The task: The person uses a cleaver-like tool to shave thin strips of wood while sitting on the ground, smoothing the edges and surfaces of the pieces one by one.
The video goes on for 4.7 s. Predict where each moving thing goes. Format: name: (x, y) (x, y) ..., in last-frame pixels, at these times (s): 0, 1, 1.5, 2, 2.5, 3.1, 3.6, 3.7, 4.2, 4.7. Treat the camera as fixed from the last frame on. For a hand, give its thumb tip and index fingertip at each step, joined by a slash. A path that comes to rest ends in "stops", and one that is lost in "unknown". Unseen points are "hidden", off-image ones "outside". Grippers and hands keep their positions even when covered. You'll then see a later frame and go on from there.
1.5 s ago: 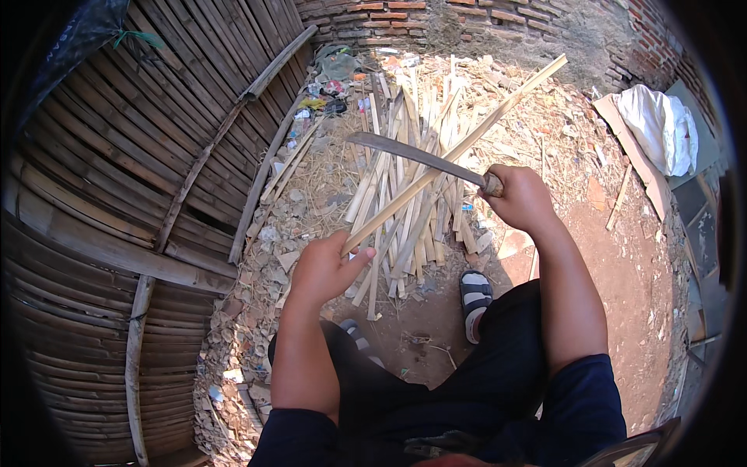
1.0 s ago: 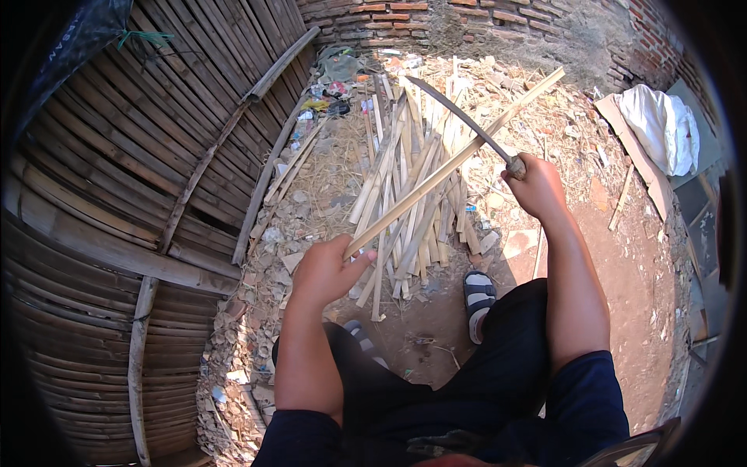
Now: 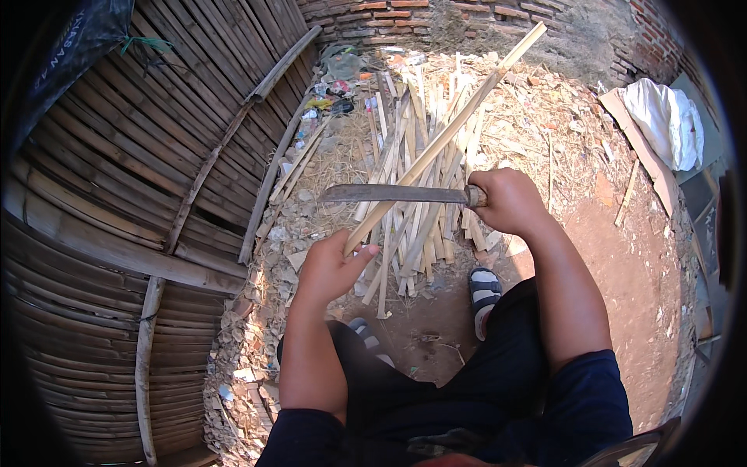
machete with wooden handle: (406, 194) (400, 172) (393, 158) (421, 140) (403, 152) (379, 196) (403, 146) (383, 191) (389, 190) (399, 173)
long thin bamboo strip: (445, 138) (443, 151) (417, 150) (441, 134) (407, 136) (410, 146) (428, 144) (430, 147) (433, 155) (439, 152)
left hand: (376, 247)/(356, 250) (370, 255)/(342, 262) (350, 260)/(320, 270) (346, 245)/(339, 258) (337, 248)/(329, 262) (348, 252)/(333, 263) (360, 256)/(343, 266) (361, 257)/(344, 267) (369, 259)/(350, 268) (368, 262)/(352, 267)
right hand: (475, 206)/(480, 193) (463, 203)/(471, 189) (447, 197)/(461, 184) (473, 190)/(485, 179) (455, 201)/(471, 188) (445, 223)/(453, 204) (461, 194)/(472, 179) (450, 212)/(456, 193) (454, 212)/(463, 196) (462, 208)/(471, 194)

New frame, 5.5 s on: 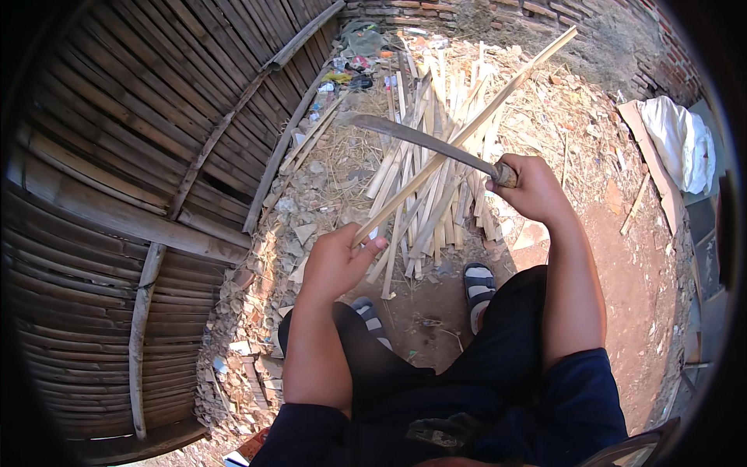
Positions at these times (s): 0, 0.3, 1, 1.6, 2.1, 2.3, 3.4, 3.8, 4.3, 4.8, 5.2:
machete with wooden handle: (433, 144) (431, 146) (414, 189) (422, 169) (415, 183) (501, 91) (505, 92) (426, 165) (411, 186) (455, 113) (483, 94)
right hand: (491, 189)/(501, 177) (491, 192)/(502, 181) (487, 203)/(493, 187) (490, 196)/(494, 180) (485, 203)/(492, 186) (516, 159)/(527, 152) (522, 152)/(531, 149) (493, 190)/(499, 175) (483, 196)/(485, 184) (498, 171)/(507, 161) (513, 155)/(522, 151)

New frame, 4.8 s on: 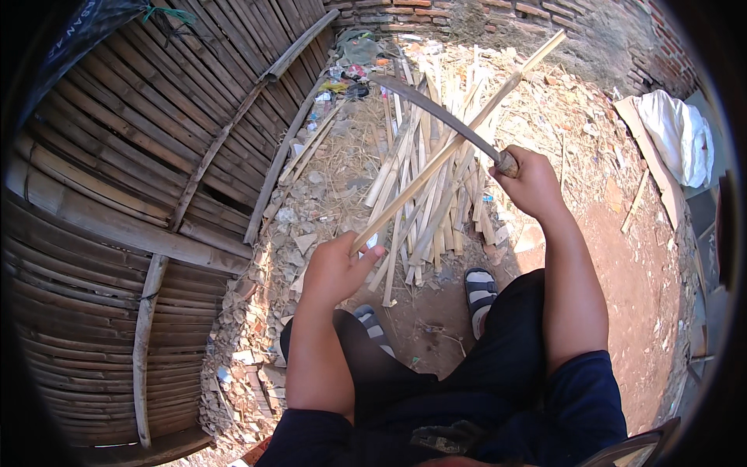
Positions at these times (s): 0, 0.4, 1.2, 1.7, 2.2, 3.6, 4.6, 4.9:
machete with wooden handle: (448, 119) (475, 98) (453, 114) (491, 93) (504, 93) (463, 104) (471, 104) (444, 129)
right hand: (493, 175)/(502, 164) (507, 159)/(517, 154) (498, 171)/(508, 162) (510, 158)/(521, 157) (515, 152)/(527, 151) (497, 172)/(506, 164) (502, 163)/(509, 155) (492, 185)/(500, 174)

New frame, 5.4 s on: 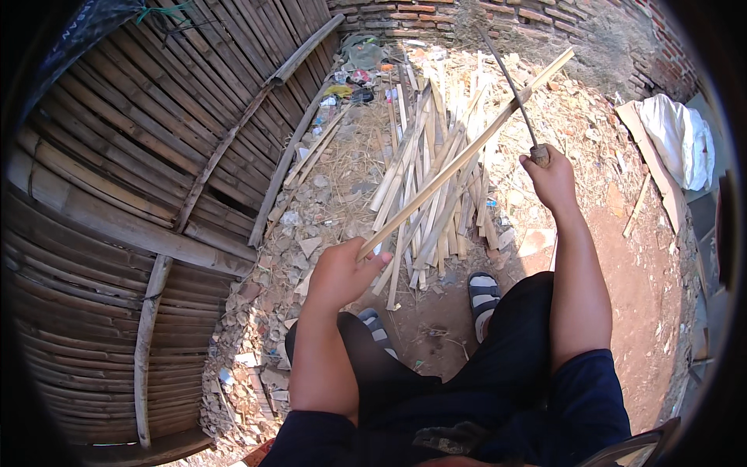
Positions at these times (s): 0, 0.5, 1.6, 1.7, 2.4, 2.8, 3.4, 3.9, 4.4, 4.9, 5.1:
machete with wooden handle: (517, 97) (455, 125) (423, 182) (417, 192) (418, 200) (464, 127) (458, 135) (465, 128) (450, 140) (418, 185) (453, 146)
right hand: (521, 160)/(529, 157) (502, 174)/(509, 166) (488, 204)/(491, 189) (488, 204)/(490, 189) (490, 209)/(489, 191) (509, 182)/(517, 171) (505, 184)/(513, 175) (505, 181)/(513, 171) (496, 186)/(503, 175) (481, 204)/(489, 189) (499, 189)/(505, 177)

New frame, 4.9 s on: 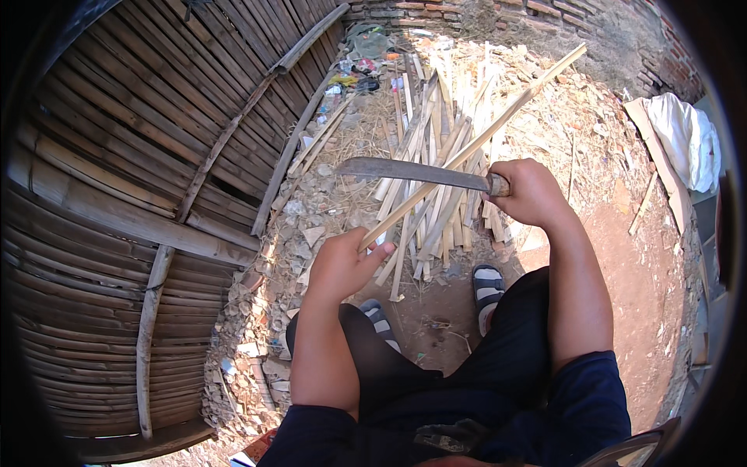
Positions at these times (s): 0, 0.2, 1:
machete with wooden handle: (425, 174) (462, 134) (459, 134)
right hand: (489, 195)/(497, 180) (508, 181)/(514, 168) (506, 182)/(515, 171)

